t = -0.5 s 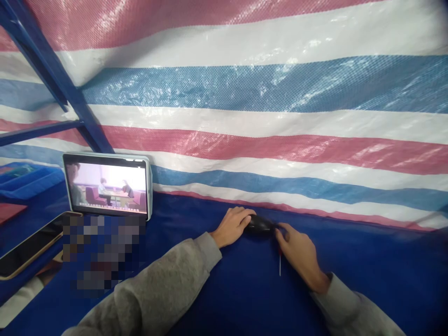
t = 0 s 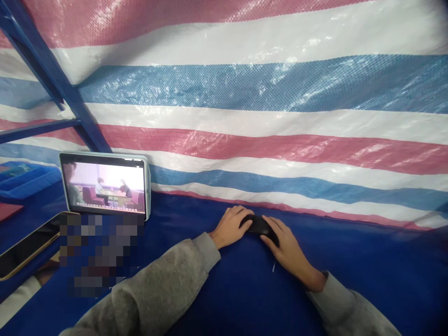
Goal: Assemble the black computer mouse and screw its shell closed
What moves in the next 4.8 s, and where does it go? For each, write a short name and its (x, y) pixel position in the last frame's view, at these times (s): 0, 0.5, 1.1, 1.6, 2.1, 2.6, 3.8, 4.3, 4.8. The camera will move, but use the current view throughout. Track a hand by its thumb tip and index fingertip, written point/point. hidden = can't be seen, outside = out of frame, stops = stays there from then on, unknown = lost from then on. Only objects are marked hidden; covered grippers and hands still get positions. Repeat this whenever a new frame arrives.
left hand: (251, 221)/(255, 215) (248, 221)/(254, 220) (249, 220)/(254, 221) (249, 218)/(254, 218) (249, 218)/(254, 219) (249, 219)/(255, 219) (251, 223)/(255, 221) (256, 235)/(259, 220) (262, 242)/(266, 222)

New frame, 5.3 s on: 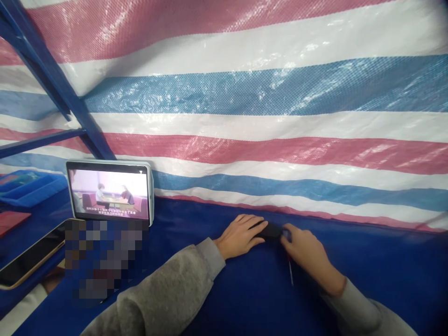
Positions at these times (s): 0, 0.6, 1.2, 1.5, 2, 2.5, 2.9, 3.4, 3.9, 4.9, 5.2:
small screwdriver with clear and red handle: (288, 256) (284, 207) (283, 209) (284, 210) (284, 217) (284, 218) (284, 217) (284, 213) (286, 219) stops
right hand: (285, 233)/(283, 230) (280, 206)/(279, 199) (280, 208)/(280, 205) (281, 208)/(281, 206) (281, 208)/(284, 214) (287, 210)/(273, 203) (288, 209)/(274, 200) (287, 210)/(275, 205) (286, 206)/(276, 203) (291, 212)/(275, 204) (290, 211)/(274, 202)

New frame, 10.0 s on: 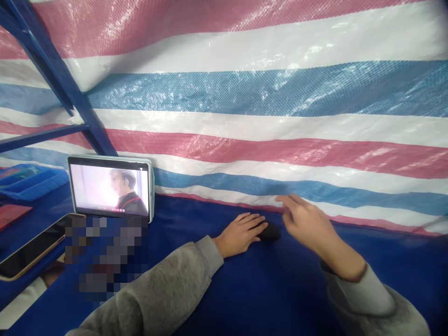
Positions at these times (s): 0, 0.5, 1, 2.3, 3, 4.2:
small screwdriver with clear and red handle: (285, 213) (284, 214) (283, 213) (264, 274) stops
black mouse top shell: hidden hidden hidden hidden (264, 227) (263, 217)
left hand: (261, 239)/(269, 225) (261, 239)/(268, 224) (261, 239)/(269, 224) (255, 223)/(258, 214) (258, 247)/(261, 216) (256, 234)/(259, 226)
right hand: (289, 209)/(277, 199) (287, 208)/(275, 196) (287, 203)/(276, 197) (268, 238)/(262, 231) (266, 237)/(265, 221) (273, 227)/(269, 216)

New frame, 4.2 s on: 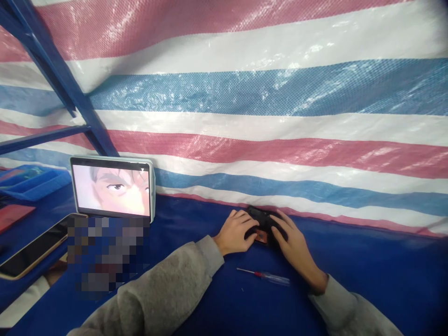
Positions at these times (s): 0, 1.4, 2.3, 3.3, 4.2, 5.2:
green and brown mouse circuit board: (261, 235) (266, 223) (267, 227) (267, 228) (266, 223) (265, 232)
left hand: (257, 235)/(260, 226) (259, 228)/(266, 216) (260, 230)/(267, 216) (262, 232)/(266, 220) (259, 227)/(262, 214) (260, 232)/(261, 224)
right hand: (274, 227)/(270, 216) (274, 231)/(273, 215) (278, 231)/(275, 229) (276, 231)/(273, 233) (272, 232)/(273, 216) (283, 230)/(278, 239)

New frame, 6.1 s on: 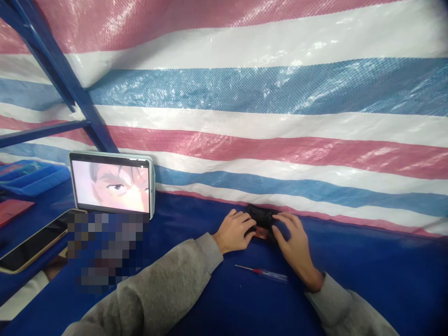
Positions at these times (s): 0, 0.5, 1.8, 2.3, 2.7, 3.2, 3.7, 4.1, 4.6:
black computer mouse body: (262, 235) (262, 235) (263, 231) (264, 232) (263, 233) (261, 233) (263, 226) stops
black mouse top shell: (264, 216) (263, 215) (263, 221) (264, 228) (263, 230) (262, 230) hidden hidden hidden
left hand: (256, 233)/(255, 227) (255, 233)/(256, 225) (262, 235)/(260, 207) (260, 247)/(263, 209) (258, 245)/(262, 210) (259, 246)/(263, 211) (261, 234)/(259, 210) (262, 238)/(265, 218) (262, 234)/(265, 216)
right hand: (276, 226)/(274, 218) (278, 223)/(275, 218) (277, 218)/(277, 216) (270, 237)/(263, 217) (269, 240)/(260, 221) (269, 240)/(259, 222) (274, 234)/(265, 215) (269, 228)/(262, 222) (276, 253)/(281, 250)

